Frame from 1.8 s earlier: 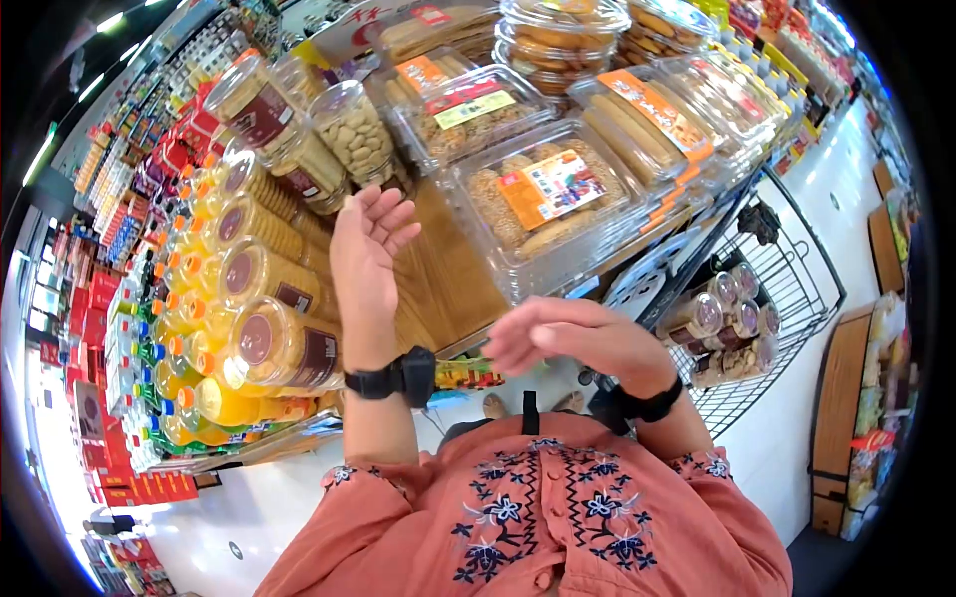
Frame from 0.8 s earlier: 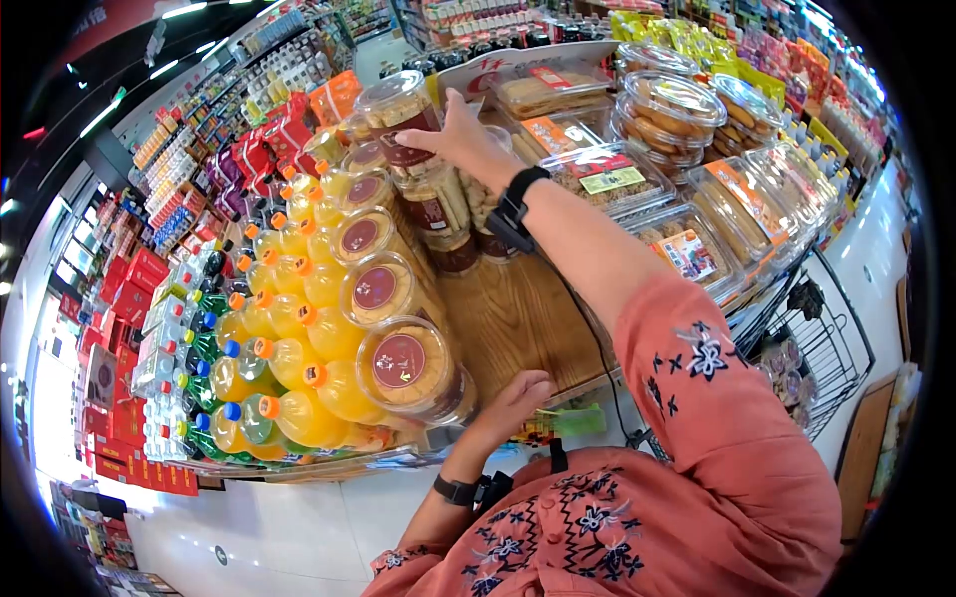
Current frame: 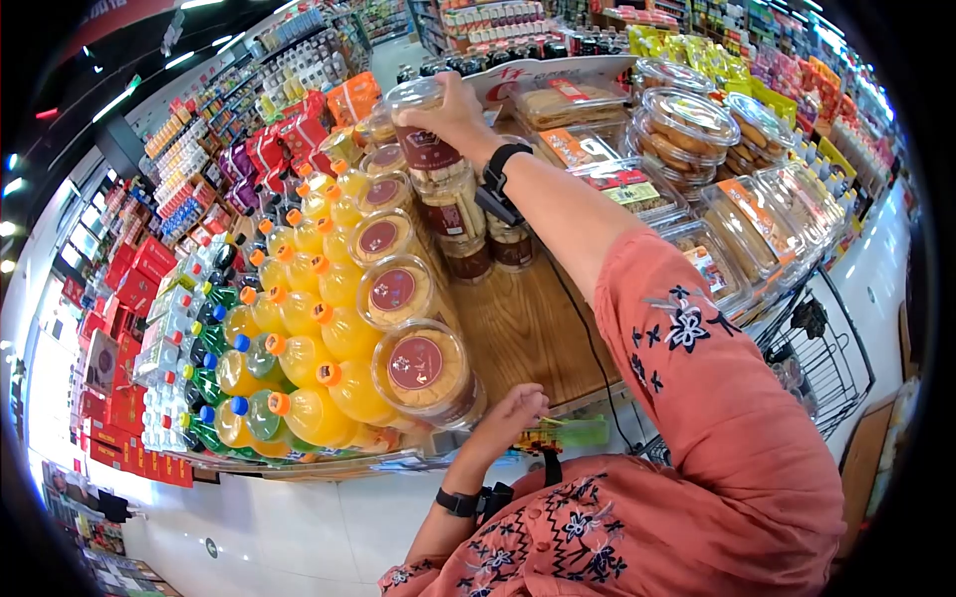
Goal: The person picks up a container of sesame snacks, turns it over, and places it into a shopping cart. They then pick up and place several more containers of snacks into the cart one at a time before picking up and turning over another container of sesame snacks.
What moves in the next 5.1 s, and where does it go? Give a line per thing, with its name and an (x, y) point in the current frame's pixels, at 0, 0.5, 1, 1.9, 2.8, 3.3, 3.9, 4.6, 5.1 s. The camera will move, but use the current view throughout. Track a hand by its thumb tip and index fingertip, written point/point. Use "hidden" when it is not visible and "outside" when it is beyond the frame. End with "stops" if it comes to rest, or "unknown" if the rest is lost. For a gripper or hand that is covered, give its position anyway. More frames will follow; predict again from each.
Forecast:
clear tub of sesame crisps with maroon label: (424, 128) (493, 130) (602, 260) (696, 287) (790, 363) (804, 426) (728, 453) (694, 437) (690, 438)
left hand: (533, 396)/(542, 391) (508, 341)/(531, 332) (536, 316)/(591, 285) (648, 314)/(688, 310) (780, 358)/(780, 362) (744, 387)/(736, 399) (734, 391)/(726, 404) (716, 394)/(706, 406) (714, 394)/(706, 404)
right hand: (402, 119)/(442, 78) (501, 84)/(519, 68) (655, 224)/(644, 189) (783, 255)/(762, 250) (847, 356)/(839, 315) (824, 414)/(838, 400) (742, 439)/(757, 445) (699, 430)/(726, 435) (700, 436)/(709, 441)

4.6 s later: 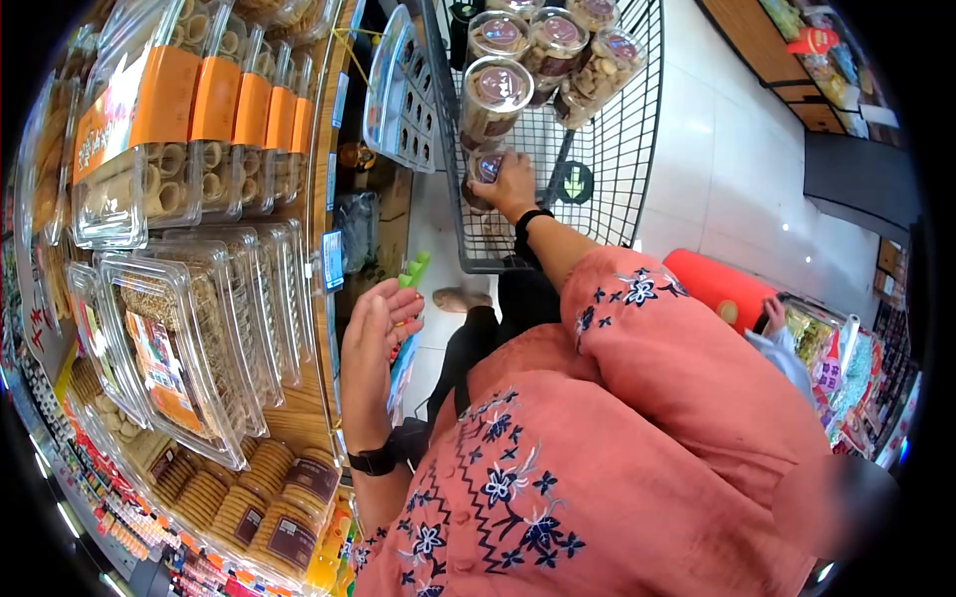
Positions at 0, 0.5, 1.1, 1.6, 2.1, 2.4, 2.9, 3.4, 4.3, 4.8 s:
stacked tubs of small round sesame biscuits: (111, 416) (111, 416) (111, 416) (111, 416) (131, 423) (132, 421) (132, 422) (134, 405) (133, 394) (129, 411)
left hand: (373, 296)/(396, 283) (361, 328)/(383, 306) (218, 499)/(225, 461) (178, 406)/(182, 388) (162, 407)/(166, 400) (159, 404)/(163, 398) (163, 410)/(169, 402) (176, 387)/(181, 390) (174, 396)/(178, 374) (169, 408)/(173, 373)
right hand: (473, 186)/(513, 146) (481, 189)/(503, 169) (341, 576)/(339, 535) (285, 547)/(291, 532) (283, 523)/(289, 503) (288, 519)/(295, 502) (299, 520)/(305, 503) (302, 506)/(312, 492) (197, 423)/(194, 393) (170, 376)/(168, 355)

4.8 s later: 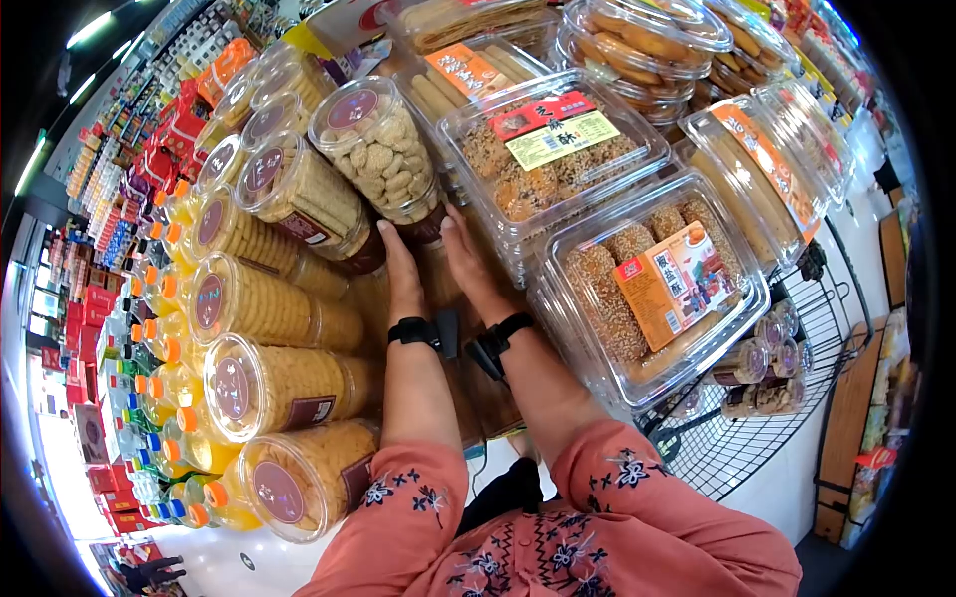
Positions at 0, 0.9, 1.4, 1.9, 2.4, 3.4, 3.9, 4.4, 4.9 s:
stacked tubs of small round sesame biscuits: (384, 161) (414, 234) (423, 238) (416, 303) (500, 475) (807, 441) (768, 410) (747, 396) (748, 386)
left hand: (380, 222)/(410, 214) (367, 278)/(401, 262) (366, 252)/(407, 244) (368, 345)/(417, 312) (483, 502)/(499, 460) (794, 453)/(783, 434) (762, 395)/(754, 402) (742, 383)/(735, 389) (741, 384)/(729, 384)
right hand: (449, 221)/(449, 206) (494, 300)/(479, 285) (493, 249)/(475, 248) (522, 337)/(494, 310) (621, 491)/(581, 448) (808, 487)/(793, 459) (779, 432)/(765, 420) (765, 405)/(753, 396) (766, 399)/(752, 391)

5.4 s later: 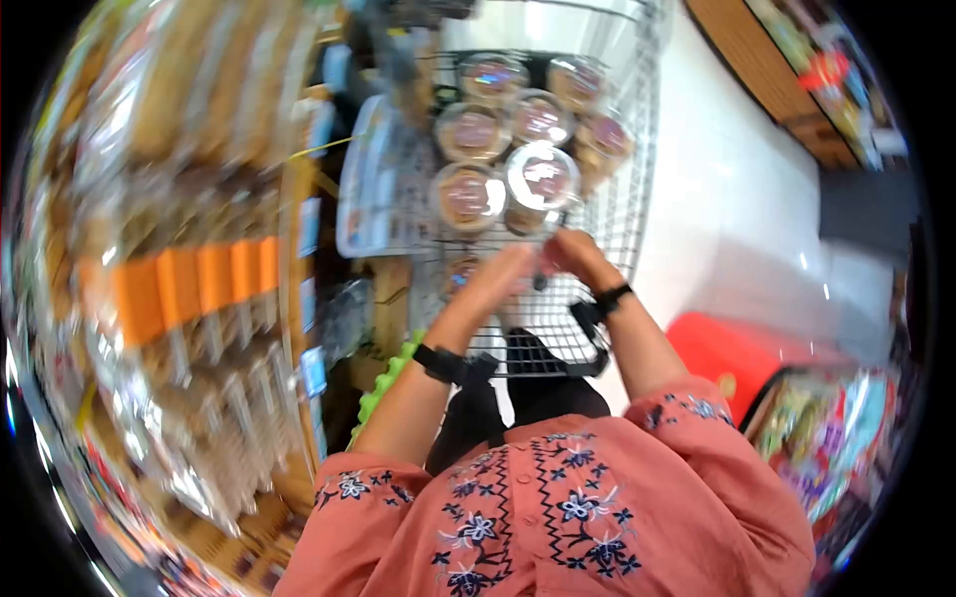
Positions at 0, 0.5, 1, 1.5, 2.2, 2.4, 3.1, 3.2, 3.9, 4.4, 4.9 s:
stacked tubs of stick biscuits: (166, 473) (166, 473) (166, 473) (166, 472) (163, 475) (164, 478) (190, 494) (198, 497) (217, 517) (224, 527) (268, 575)
left hand: (527, 245)/(533, 251) (292, 552)/(324, 524) (296, 543)/(309, 529) (303, 541)/(312, 525) (296, 529)/(309, 515) (298, 529)/(311, 514) (286, 523)/(295, 507) (286, 517)/(292, 501) (233, 551)/(234, 513) (234, 551)/(236, 517) (278, 579)/(270, 554)
right hand: (552, 235)/(544, 248) (332, 531)/(345, 526) (244, 531)/(228, 506) (205, 482)/(177, 443) (202, 482)/(172, 449) (199, 485)/(168, 451) (233, 500)/(198, 468) (242, 502)/(204, 471) (229, 495)/(234, 467) (213, 510)/(231, 495) (256, 565)/(258, 537)

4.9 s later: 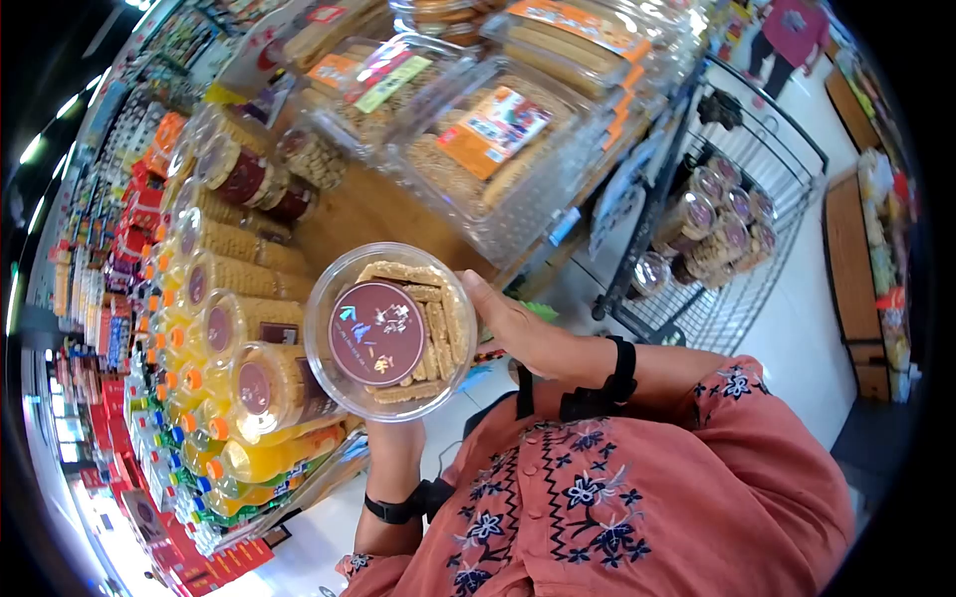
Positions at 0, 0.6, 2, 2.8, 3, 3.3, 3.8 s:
stacked tubs of stick biscuits: (394, 331) (620, 290) (730, 294) (727, 291) stops
left hand: (368, 360)/(370, 334) (558, 299)/(569, 285) (719, 264)/(721, 275) (715, 267)/(715, 279) (721, 263)/(706, 273) (719, 230)/(719, 239) (278, 210)/(296, 198)
right hand: (467, 274)/(431, 282) (700, 288)/(644, 278) (736, 300)/(729, 299) (732, 301)/(722, 296) (715, 308)/(706, 306) (715, 252)/(696, 253) (563, 301)/(541, 316)

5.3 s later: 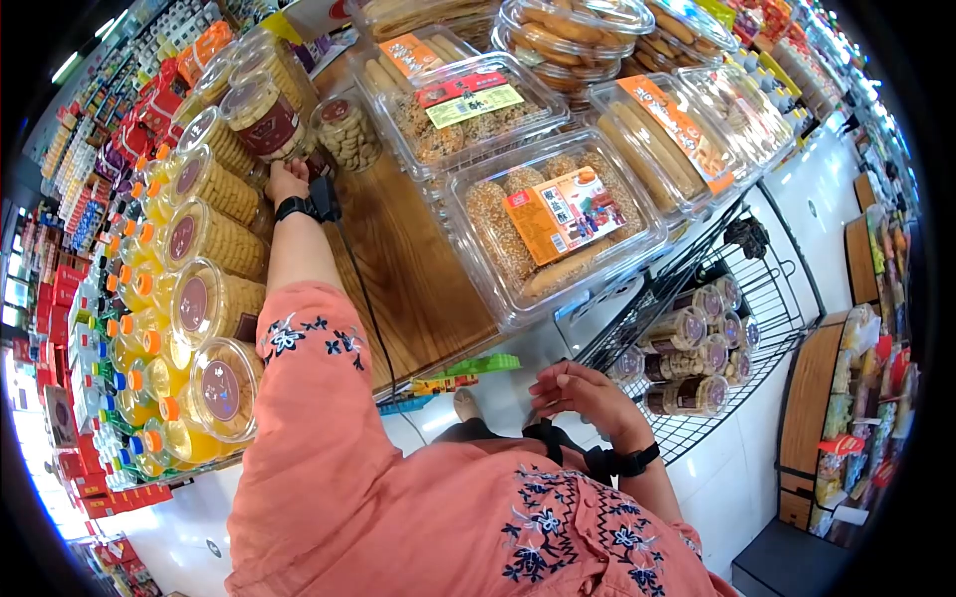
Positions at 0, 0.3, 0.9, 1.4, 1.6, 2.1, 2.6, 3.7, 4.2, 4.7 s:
clear tub of sesame sticks with maroon label: (264, 118) (261, 118) (262, 117) (265, 120) (265, 120) (268, 122) (271, 126) (279, 128) (289, 131) (300, 132)
left hand: (276, 160)/(283, 163) (268, 157)/(277, 155) (295, 131)/(259, 156) (300, 139)/(261, 165) (308, 138)/(266, 157) (316, 147)/(269, 165) (319, 151)/(266, 166) (324, 157)/(284, 156) (333, 166)/(276, 178) (346, 167)/(296, 170)
right hand: (562, 377)/(543, 380) (562, 372)/(543, 376) (561, 370)/(542, 373) (543, 365)/(525, 368) (546, 365)/(528, 368) (546, 360)/(529, 366) (555, 369)/(538, 375) (566, 383)/(551, 389) (549, 379)/(533, 386) (531, 383)/(516, 391)

